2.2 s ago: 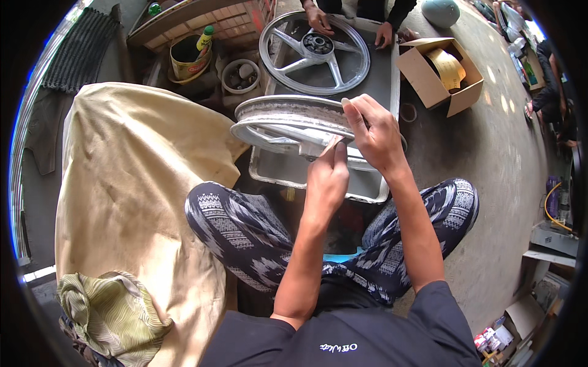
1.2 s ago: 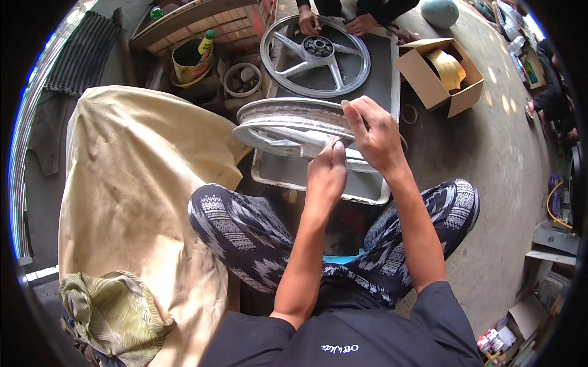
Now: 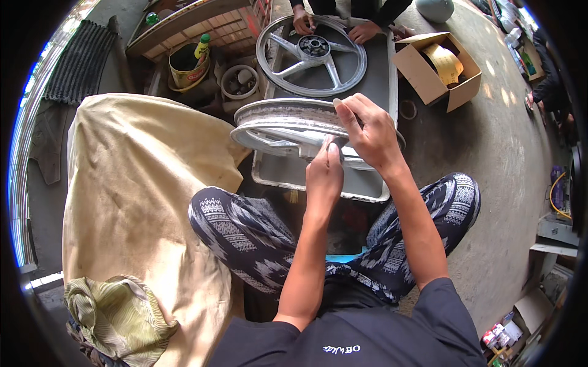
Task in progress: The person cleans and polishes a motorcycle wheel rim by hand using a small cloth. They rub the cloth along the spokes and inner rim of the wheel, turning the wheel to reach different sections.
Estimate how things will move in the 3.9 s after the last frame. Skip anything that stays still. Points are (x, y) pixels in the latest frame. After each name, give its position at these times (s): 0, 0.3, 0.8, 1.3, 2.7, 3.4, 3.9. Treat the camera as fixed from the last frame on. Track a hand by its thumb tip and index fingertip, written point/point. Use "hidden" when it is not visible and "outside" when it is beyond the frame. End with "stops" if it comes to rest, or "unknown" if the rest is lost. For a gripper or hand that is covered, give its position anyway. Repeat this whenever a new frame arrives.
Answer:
left hand: (333, 144)/(334, 141) (336, 148)/(335, 142) (340, 144)/(331, 134) (341, 147)/(332, 136) (330, 144)/(331, 138) (339, 139)/(339, 137) (341, 139)/(347, 143)

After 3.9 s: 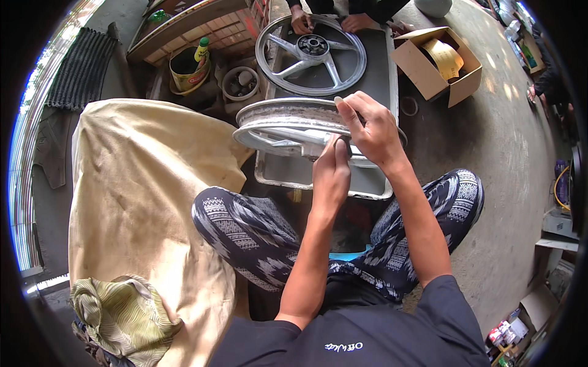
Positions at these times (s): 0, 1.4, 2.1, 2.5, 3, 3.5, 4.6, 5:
silver motorcycle wheel with dirty rim: (316, 134) (320, 133) (321, 134) (328, 134) (329, 130) (323, 119) stops
small gray polishing cloth: (339, 139) (343, 136) (303, 136) (313, 141) (305, 136) (305, 130) (308, 135) (309, 134)
left hand: (338, 137)/(346, 141) (344, 142)/(342, 132) (305, 141)/(305, 136) (314, 160)/(317, 136) (310, 159)/(312, 135) (310, 153)/(311, 130) (311, 152)/(314, 132) (315, 149)/(317, 130)
right hand: (338, 105)/(342, 108) (343, 102)/(342, 104) (333, 106)/(334, 109) (330, 103)/(331, 108) (330, 99)/(333, 104) (329, 73)/(336, 90) (329, 72)/(336, 92) (332, 69)/(338, 89)

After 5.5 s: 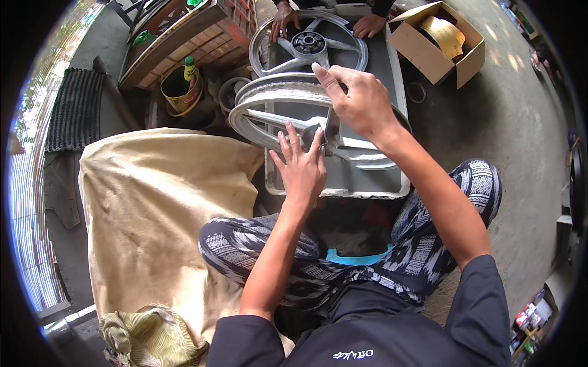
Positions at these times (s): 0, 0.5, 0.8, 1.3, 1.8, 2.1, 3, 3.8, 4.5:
small gray polishing cloth: (311, 137) (313, 144) (313, 143) (316, 147) (317, 148) (317, 147) (309, 143) (311, 142) (298, 138)
left hand: (320, 153)/(320, 130) (322, 158)/(322, 138) (322, 155)/(320, 135) (321, 158)/(319, 138) (322, 159)/(319, 139) (321, 163)/(319, 141) (321, 158)/(316, 138) (318, 156)/(314, 135) (306, 148)/(301, 129)
right hand: (318, 70)/(331, 89) (315, 76)/(327, 88) (313, 75)/(326, 90) (310, 84)/(320, 93) (308, 85)/(319, 93) (306, 85)/(318, 93) (310, 81)/(321, 91) stops

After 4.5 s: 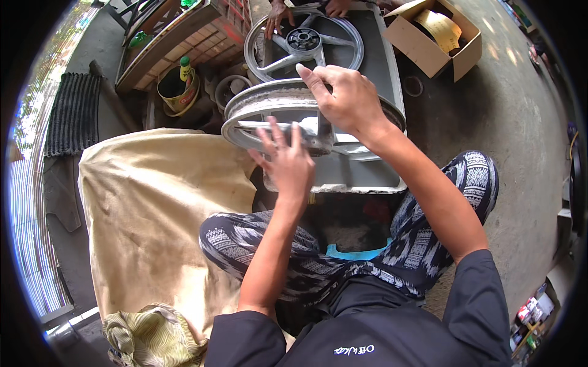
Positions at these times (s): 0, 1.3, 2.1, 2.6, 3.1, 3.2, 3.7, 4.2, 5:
small gray polishing cloth: (294, 134) (274, 130) (265, 137) (301, 138) (310, 138) (296, 133) (308, 138) (263, 123) (295, 128)
left hand: (303, 144)/(297, 125) (289, 142)/(280, 122) (273, 151)/(267, 130) (306, 153)/(308, 132) (308, 152)/(312, 132) (303, 149)/(304, 128) (308, 155)/(307, 132) (278, 138)/(270, 116) (296, 144)/(290, 118)
right hand: (303, 73)/(313, 84) (311, 72)/(325, 86) (304, 88)/(315, 95) (306, 89)/(317, 97) (310, 83)/(320, 93) (311, 82)/(322, 93) (313, 76)/(324, 90) (322, 67)/(330, 82) (320, 77)/(331, 92)

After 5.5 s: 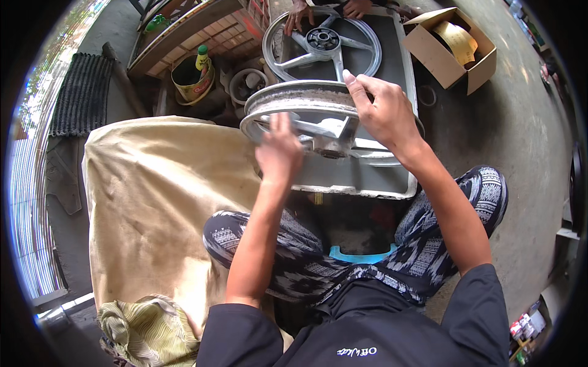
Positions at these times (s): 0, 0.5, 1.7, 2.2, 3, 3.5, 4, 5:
small gray polishing cloth: (280, 122) (301, 126) (304, 131) (281, 121) (305, 129) (288, 116) (306, 126) (299, 125)
left hand: (297, 138)/(290, 115) (304, 145)/(304, 119) (303, 148)/(296, 121) (294, 143)/(288, 116) (304, 146)/(301, 119) (298, 133)/(296, 112) (307, 144)/(305, 120) (297, 139)/(294, 115)

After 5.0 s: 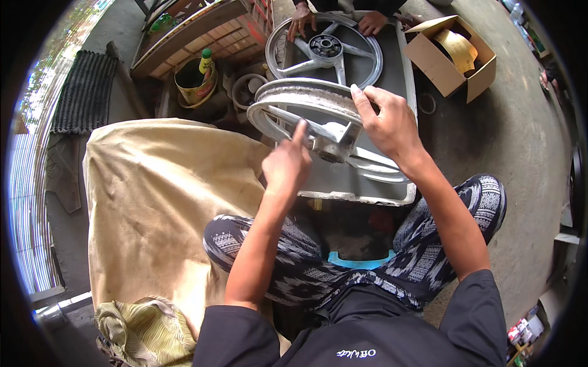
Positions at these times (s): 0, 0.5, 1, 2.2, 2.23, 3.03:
small gray polishing cloth: (300, 130) (287, 125) (284, 125) (304, 132) (316, 141) (287, 129)
left hand: (298, 144)/(295, 120) (295, 142)/(291, 119) (295, 140)/(289, 117) (307, 144)/(305, 128) (318, 152)/(319, 134) (295, 136)/(293, 122)

